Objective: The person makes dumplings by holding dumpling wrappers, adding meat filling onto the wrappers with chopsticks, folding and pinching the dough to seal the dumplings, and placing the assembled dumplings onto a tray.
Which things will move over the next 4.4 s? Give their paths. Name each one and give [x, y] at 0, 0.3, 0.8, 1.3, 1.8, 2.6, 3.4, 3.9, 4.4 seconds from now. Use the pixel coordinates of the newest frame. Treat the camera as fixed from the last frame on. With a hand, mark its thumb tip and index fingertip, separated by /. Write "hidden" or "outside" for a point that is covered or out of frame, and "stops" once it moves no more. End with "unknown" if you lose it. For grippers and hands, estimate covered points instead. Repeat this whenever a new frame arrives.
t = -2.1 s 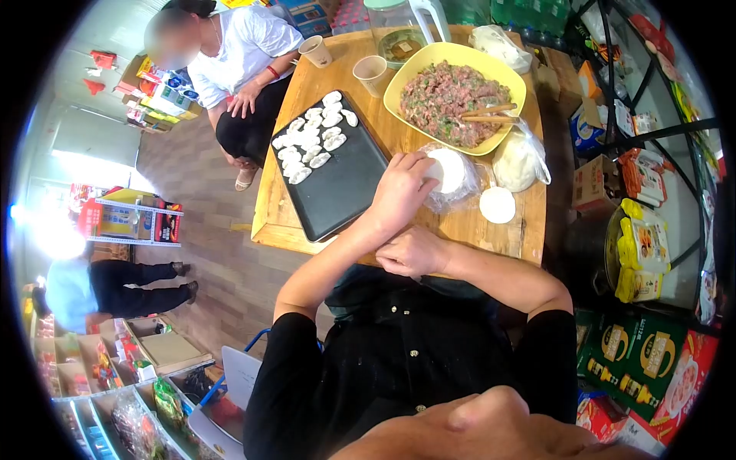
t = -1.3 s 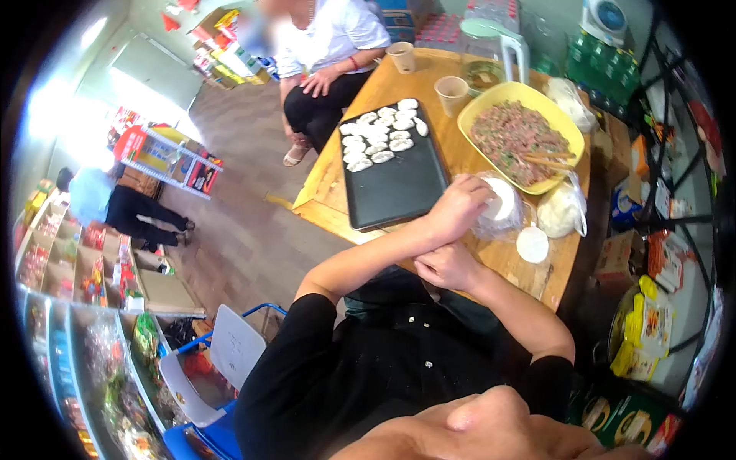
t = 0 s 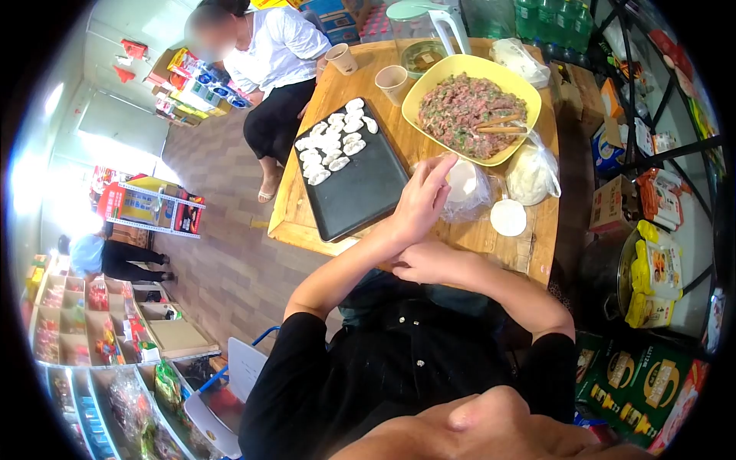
round white dumpling wrapper: [460, 181] [459, 175] [457, 182] [462, 201] [386, 246] [405, 273] [402, 282] [385, 278] [381, 269]
pair of wooden chopsticks: [501, 125] [501, 125] [501, 125] [501, 125] [501, 125] [496, 108] [497, 152] [556, 112] [537, 118]
left hand: [444, 186]/[453, 156] [448, 190]/[441, 157] [448, 195]/[428, 150] [427, 186]/[455, 185] [373, 233]/[402, 234] [396, 266]/[421, 262] [392, 279]/[419, 268] [379, 275]/[402, 271] [358, 265]/[391, 258]
right hand: [393, 266]/[395, 266] [463, 200]/[465, 213] [464, 185]/[472, 190] [467, 194]/[465, 201] [455, 225]/[453, 227] [480, 91]/[483, 93] [484, 163]/[482, 148] [563, 101]/[557, 96] [539, 107]/[534, 103]

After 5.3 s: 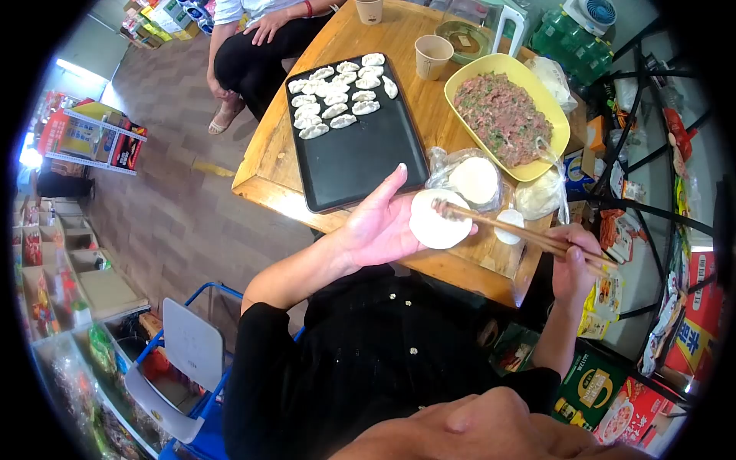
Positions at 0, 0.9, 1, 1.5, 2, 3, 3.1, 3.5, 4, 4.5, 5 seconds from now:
round white dumpling wrapper: [440, 219] [425, 217] [423, 212] [432, 231] [433, 237] [432, 232] [432, 225] [435, 238] [428, 241] [417, 248] [423, 249]
pair of wooden chopsticks: [527, 235] [521, 238] [535, 226] [566, 156] [569, 158] [562, 153] [565, 162] [523, 242] [533, 255] [512, 242] [513, 237]
left hand: [401, 163]/[461, 196] [406, 186]/[443, 197] [406, 185]/[441, 192] [409, 197]/[449, 218] [413, 201]/[453, 224] [409, 196]/[451, 216] [406, 185]/[452, 204] [399, 187]/[459, 218] [390, 193]/[449, 220] [382, 202]/[442, 228] [380, 204]/[440, 227]
right hand: [571, 254]/[567, 237] [563, 257]/[559, 233] [590, 240]/[581, 221] [585, 159]/[578, 146] [586, 161]/[579, 149] [588, 164]/[583, 152] [593, 178]/[586, 164] [571, 253]/[564, 236] [584, 273]/[576, 261] [563, 233]/[552, 226] [571, 229]/[557, 222]

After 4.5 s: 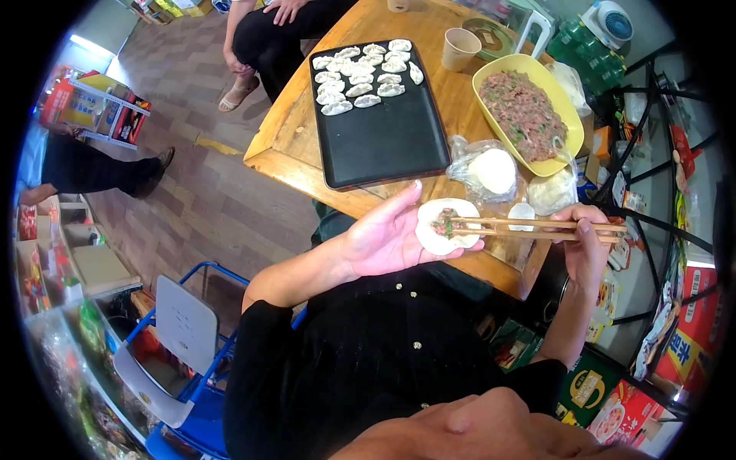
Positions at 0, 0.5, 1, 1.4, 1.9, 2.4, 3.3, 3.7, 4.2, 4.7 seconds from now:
round white dumpling wrapper: [447, 227] [452, 228] [452, 228] [446, 229] [453, 250] [472, 271] [455, 220] [456, 208] [460, 203] [471, 186]
pair of wooden chopsticks: [536, 229] [537, 224] [534, 234] [567, 200] [597, 206] [579, 141] [588, 148] stops
left hand: [417, 178]/[472, 209] [414, 180]/[469, 208] [414, 179]/[471, 207] [417, 191]/[461, 212] [431, 209]/[468, 232] [454, 232]/[494, 254] [455, 165]/[461, 136] [479, 63]/[465, 42] [469, 65]/[457, 39] [494, 62]/[493, 49]
right hand: [583, 224]/[572, 217] [590, 221]/[576, 213] [587, 239]/[576, 228] [584, 194]/[579, 186] [614, 208]/[609, 200] [587, 134]/[582, 128] [486, 191]/[438, 189] [481, 170]/[440, 179] [490, 168]/[446, 173] [503, 163]/[461, 153]

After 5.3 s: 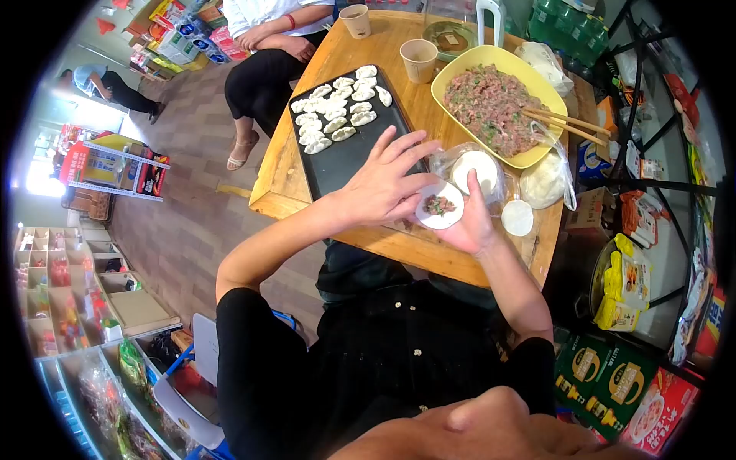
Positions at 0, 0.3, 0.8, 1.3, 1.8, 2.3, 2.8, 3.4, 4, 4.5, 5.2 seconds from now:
left hand: [416, 197]/[434, 183] [407, 208]/[423, 187] [421, 241]/[440, 221] [429, 133]/[433, 111] [439, 64]/[416, 56] [415, 77]/[416, 67] [445, 239]/[455, 201] [421, 228]/[441, 220] [419, 230]/[423, 226] [413, 235]/[429, 229] [420, 228]/[422, 219]
right hand: [476, 166]/[421, 169] [478, 166]/[423, 170] [477, 165]/[426, 168] [463, 170]/[412, 179] [466, 171]/[414, 179] [478, 166]/[424, 166] [482, 167]/[427, 165] [476, 168]/[420, 173] [472, 172]/[414, 177] [467, 172]/[408, 182] [458, 181]/[408, 189]

